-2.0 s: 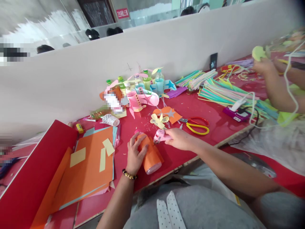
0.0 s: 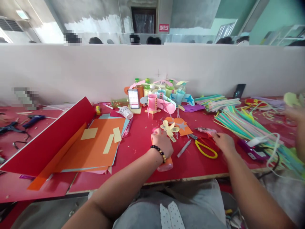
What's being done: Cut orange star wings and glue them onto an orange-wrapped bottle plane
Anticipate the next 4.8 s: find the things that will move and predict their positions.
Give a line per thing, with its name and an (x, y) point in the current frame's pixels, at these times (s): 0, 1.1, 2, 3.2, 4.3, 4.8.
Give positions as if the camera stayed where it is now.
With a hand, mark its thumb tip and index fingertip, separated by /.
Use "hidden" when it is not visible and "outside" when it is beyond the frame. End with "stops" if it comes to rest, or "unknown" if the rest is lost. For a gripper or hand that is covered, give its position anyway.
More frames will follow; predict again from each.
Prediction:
orange-wrapped plastic bottle: (165, 159) (147, 140) (156, 135) (160, 132) (163, 135) (163, 134)
left hand: (171, 146)/(168, 145) (146, 134)/(140, 121) (160, 137)/(156, 122) (162, 145)/(158, 122) (165, 145)/(164, 128) (165, 144)/(165, 130)
right hand: (211, 133)/(214, 138) (159, 126)/(156, 128) (158, 123)/(157, 121) (167, 115)/(163, 117) (168, 115)/(166, 119) (168, 115)/(166, 118)

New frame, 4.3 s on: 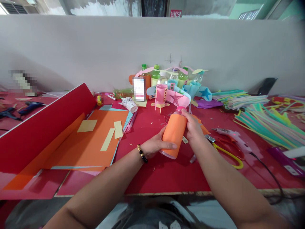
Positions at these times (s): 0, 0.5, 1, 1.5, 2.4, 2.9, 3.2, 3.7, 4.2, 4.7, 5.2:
orange-wrapped plastic bottle: (174, 134) (174, 133) (174, 133) (174, 132) (175, 130) (169, 127) (163, 124) (158, 122) (158, 120) (167, 125) (169, 129)
left hand: (178, 147)/(175, 125) (178, 147)/(177, 127) (179, 148)/(177, 128) (178, 148)/(177, 127) (166, 125)/(161, 118) (173, 136)/(171, 126) (169, 130)/(166, 123) (162, 124)/(164, 121) (163, 125)/(165, 123) (176, 139)/(166, 120) (174, 134)/(167, 120)
right hand: (182, 109)/(179, 114) (183, 109)/(179, 113) (184, 108)/(180, 111) (184, 109)/(179, 112) (184, 111)/(169, 116) unknown

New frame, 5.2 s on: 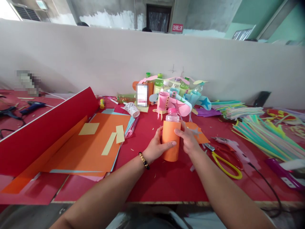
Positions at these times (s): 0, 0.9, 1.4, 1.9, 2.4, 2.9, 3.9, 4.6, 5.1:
orange-wrapped plastic bottle: (171, 137) (171, 131) (167, 137) (163, 143) (163, 143) (162, 143) (162, 146) (163, 147) (164, 148)
orange paper wing with star: (197, 132) (197, 132) (197, 132) (197, 132) (197, 132) (196, 132) (183, 125) (182, 129) (183, 130)
right hand: (175, 130)/(174, 120) (174, 136)/(176, 116) (171, 134)/(172, 118) (165, 134)/(166, 125) (195, 126)/(200, 121) (200, 134)/(204, 127) (177, 133)/(175, 133) (175, 139)/(174, 134) (177, 140)/(175, 139)

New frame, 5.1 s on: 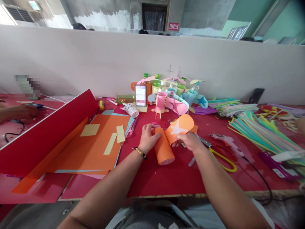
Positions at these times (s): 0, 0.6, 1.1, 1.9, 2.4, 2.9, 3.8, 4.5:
orange-wrapped plastic bottle: (163, 146) (162, 146) (157, 157) (163, 157) (169, 148) stops
orange paper wing with star: (179, 128) (181, 125) (174, 124) (176, 121) (182, 118) (184, 116) (175, 121) (171, 124)
left hand: (159, 134)/(156, 129) (156, 132)/(155, 123) (156, 133)/(155, 130) (157, 132)/(154, 140) (163, 138)/(165, 135) (166, 149)/(171, 145) (163, 136)/(161, 131) (163, 137)/(159, 139)
right hand: (176, 138)/(173, 137) (177, 133)/(175, 132) (175, 131)/(175, 128) (175, 131)/(176, 129) (179, 125)/(180, 125) (179, 124)/(180, 124) (176, 130)/(176, 129) (174, 134)/(173, 130)

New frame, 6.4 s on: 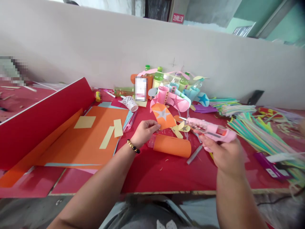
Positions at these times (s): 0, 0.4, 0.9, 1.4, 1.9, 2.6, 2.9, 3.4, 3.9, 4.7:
pink hot glue gun: (211, 130) (187, 144) (186, 144) (185, 144) (187, 143) (194, 139) (196, 139) (194, 140) (186, 144) (195, 139)
right hand: (201, 138)/(201, 132) (184, 148)/(184, 138) (183, 148)/(183, 138) (184, 148)/(183, 138) (185, 147)/(185, 136) (191, 144)/(192, 133) (193, 143)/(194, 133) (190, 145)/(191, 134) (184, 149)/(184, 137) (191, 144)/(193, 133)

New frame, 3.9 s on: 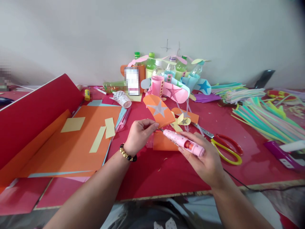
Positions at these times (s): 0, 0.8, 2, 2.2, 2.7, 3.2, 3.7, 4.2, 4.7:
pink hot glue gun: (184, 142) (195, 134) (188, 140) (187, 140) (198, 132) (221, 121) (222, 132) (229, 132) (229, 132)
right hand: (183, 147)/(181, 133) (191, 140)/(192, 126) (185, 145)/(185, 131) (185, 145)/(185, 131) (193, 138)/(195, 126) (216, 128)/(223, 120) (222, 134)/(227, 125) (194, 124)/(190, 121) (174, 124)/(175, 127)

